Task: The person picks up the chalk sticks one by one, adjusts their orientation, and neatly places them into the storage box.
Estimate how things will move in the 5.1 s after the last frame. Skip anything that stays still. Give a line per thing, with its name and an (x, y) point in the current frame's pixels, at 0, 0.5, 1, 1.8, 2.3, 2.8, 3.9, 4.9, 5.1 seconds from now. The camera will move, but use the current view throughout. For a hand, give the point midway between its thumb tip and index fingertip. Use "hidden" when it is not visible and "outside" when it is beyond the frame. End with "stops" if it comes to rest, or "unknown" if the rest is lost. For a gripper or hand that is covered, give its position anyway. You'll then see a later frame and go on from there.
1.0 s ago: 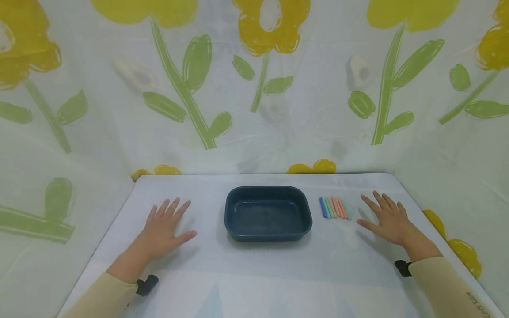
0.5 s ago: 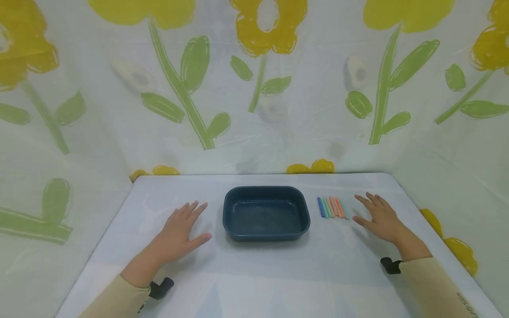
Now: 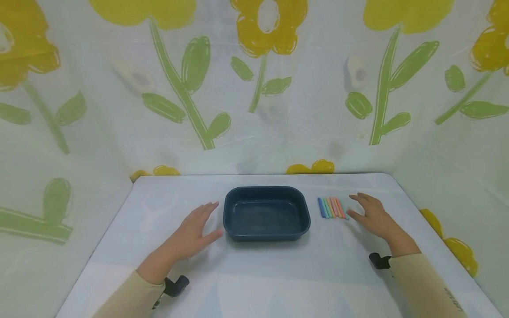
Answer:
mint green chalk stick: (344, 208) (344, 208) (344, 208) (344, 208) (345, 209) (345, 208) (344, 205) (319, 188) (310, 185)
left hand: (219, 217) (226, 212) (229, 213) stops
right hand: (348, 205) (342, 202) (340, 199) (341, 202) (343, 208) (342, 209) (342, 202) (316, 183) (308, 180)

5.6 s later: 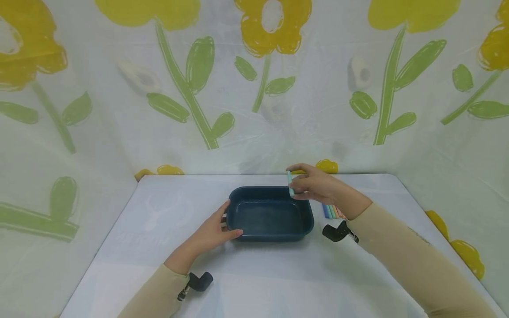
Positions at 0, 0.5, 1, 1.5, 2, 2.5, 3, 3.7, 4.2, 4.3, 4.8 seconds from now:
mint green chalk stick: (290, 183) (271, 184) (255, 197) (255, 209) (253, 216) stops
right hand: (287, 178) (267, 178) (251, 192) (251, 206) (250, 214) (250, 215) (251, 215) (257, 205) (263, 199) (265, 198) (284, 195)

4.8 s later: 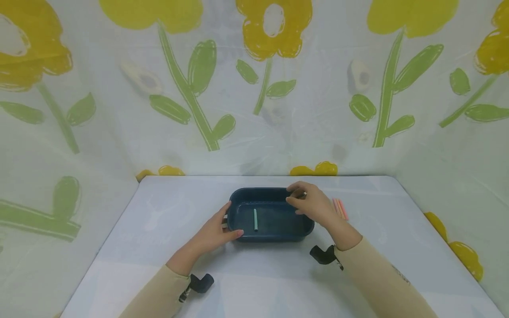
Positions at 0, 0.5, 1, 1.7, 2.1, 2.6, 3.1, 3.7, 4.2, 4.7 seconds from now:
right hand: (285, 196) (319, 192) (341, 192) (343, 199) (343, 203) (342, 207) (342, 206) (345, 206) (345, 204) (340, 199)

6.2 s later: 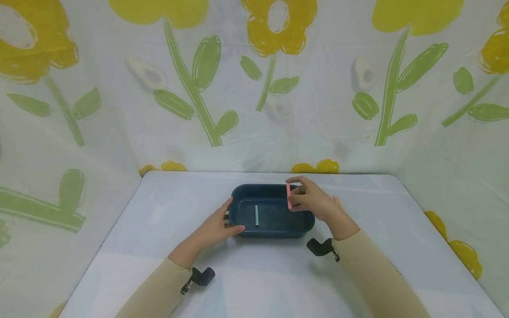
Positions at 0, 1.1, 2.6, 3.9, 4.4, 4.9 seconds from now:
pink chalk stick: (289, 196) (265, 206) (260, 213) stops
right hand: (286, 190) (263, 202) (257, 210) (264, 200) (278, 194) (299, 188)

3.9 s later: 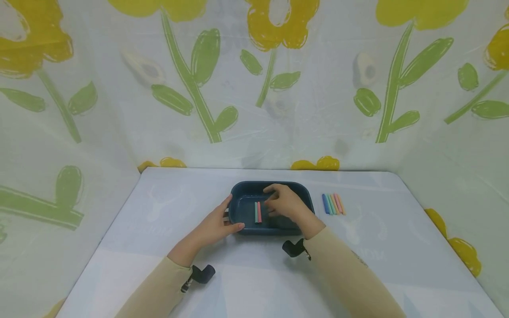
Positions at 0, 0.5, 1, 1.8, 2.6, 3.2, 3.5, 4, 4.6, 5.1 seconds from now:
right hand: (264, 198) (278, 192) (299, 186) (340, 186) (342, 195) (341, 200) (340, 202) (340, 203) (343, 201) (343, 198)

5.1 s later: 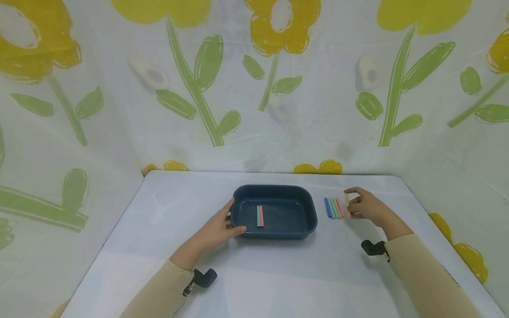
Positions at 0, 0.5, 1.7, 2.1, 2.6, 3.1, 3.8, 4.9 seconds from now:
pale orange chalk stick: (348, 205) (343, 200) (312, 192) (296, 191) (278, 199) (271, 209) (267, 215) (265, 216)
right hand: (345, 201) (340, 195) (310, 187) (294, 186) (275, 195) (268, 205) (264, 212) (265, 212)

